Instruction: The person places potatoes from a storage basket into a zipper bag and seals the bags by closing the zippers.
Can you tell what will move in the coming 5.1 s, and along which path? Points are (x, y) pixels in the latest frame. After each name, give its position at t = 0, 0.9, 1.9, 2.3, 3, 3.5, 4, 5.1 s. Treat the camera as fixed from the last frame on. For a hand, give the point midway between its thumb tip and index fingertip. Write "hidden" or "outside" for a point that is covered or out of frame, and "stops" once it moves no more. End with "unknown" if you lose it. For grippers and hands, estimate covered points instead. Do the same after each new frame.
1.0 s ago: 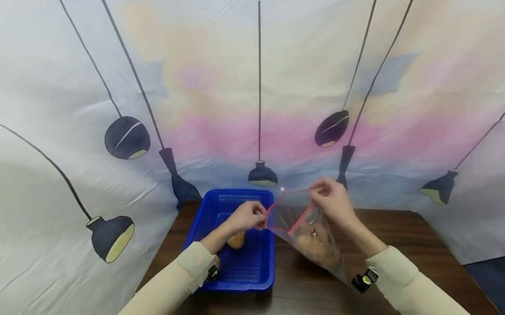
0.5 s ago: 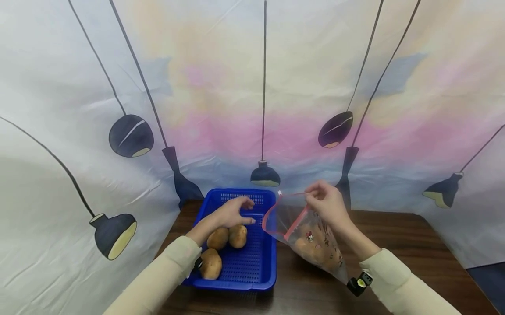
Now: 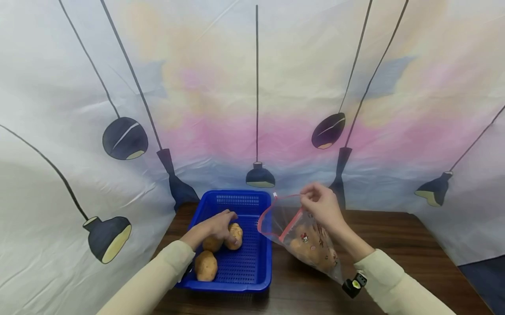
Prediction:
yellow mottled potato: (234, 236) (239, 224) (279, 214) (290, 227) (287, 229) (287, 230) (287, 230) hidden
oval golden potato: (212, 242) (212, 242) (212, 242) (212, 242) (230, 242) (232, 239) (233, 237) (286, 221)
left hand: (231, 230) (236, 222) (277, 214) (269, 209) (231, 226) (224, 235) (225, 234) (278, 218)

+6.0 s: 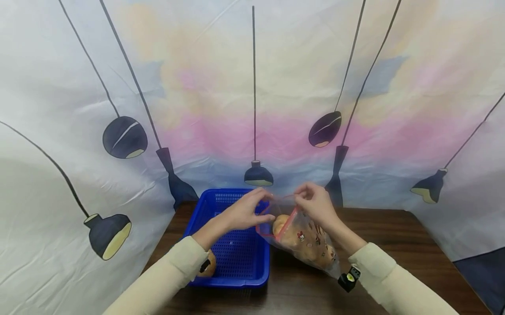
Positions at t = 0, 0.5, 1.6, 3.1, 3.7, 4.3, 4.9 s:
plump tan potato: (206, 264) (206, 264) (205, 263) (251, 221) (280, 212) (285, 229) (287, 228)
left hand: (268, 209) (236, 213) (208, 252) (247, 218) (276, 211) (261, 208) (258, 226)

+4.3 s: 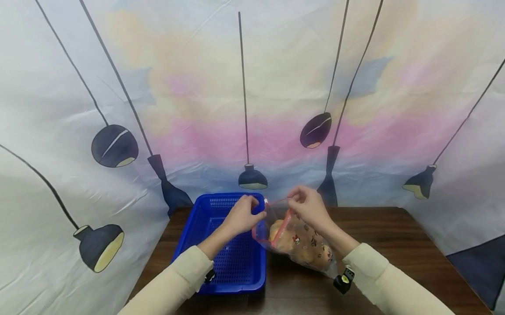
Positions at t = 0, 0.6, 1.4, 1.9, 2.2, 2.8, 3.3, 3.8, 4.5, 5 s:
clear printed zipper bag with red seal: (297, 239) (300, 238) (304, 231) (304, 233) (304, 233) (304, 233) (306, 235) (311, 234) (317, 236) (319, 240)
plump tan potato: (279, 231) (282, 230) (300, 214) (300, 213) (298, 213) (299, 214) (301, 217) (310, 218) (316, 218) hidden
left hand: (256, 211) (253, 230) (282, 197) (286, 209) (302, 233) (301, 236) (299, 239) (278, 213) (275, 199) (336, 203)
right hand: (283, 201) (289, 199) (321, 195) (320, 194) (317, 192) (302, 178) (294, 181) (331, 198) (355, 216) (353, 213)

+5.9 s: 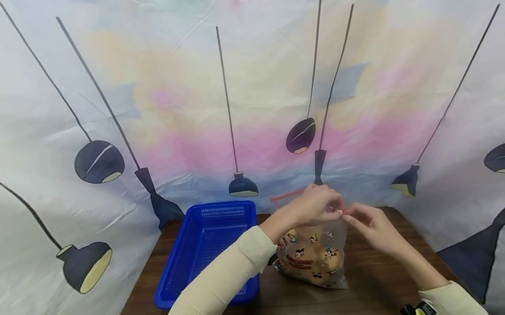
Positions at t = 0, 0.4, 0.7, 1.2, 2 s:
clear printed zipper bag with red seal: (311, 242) (310, 243) (310, 243) (312, 244) (326, 241)
left hand: (337, 215) (333, 213) (332, 213) (320, 212) (278, 212)
right hand: (338, 218) (335, 216) (334, 214) (340, 215) (370, 213)

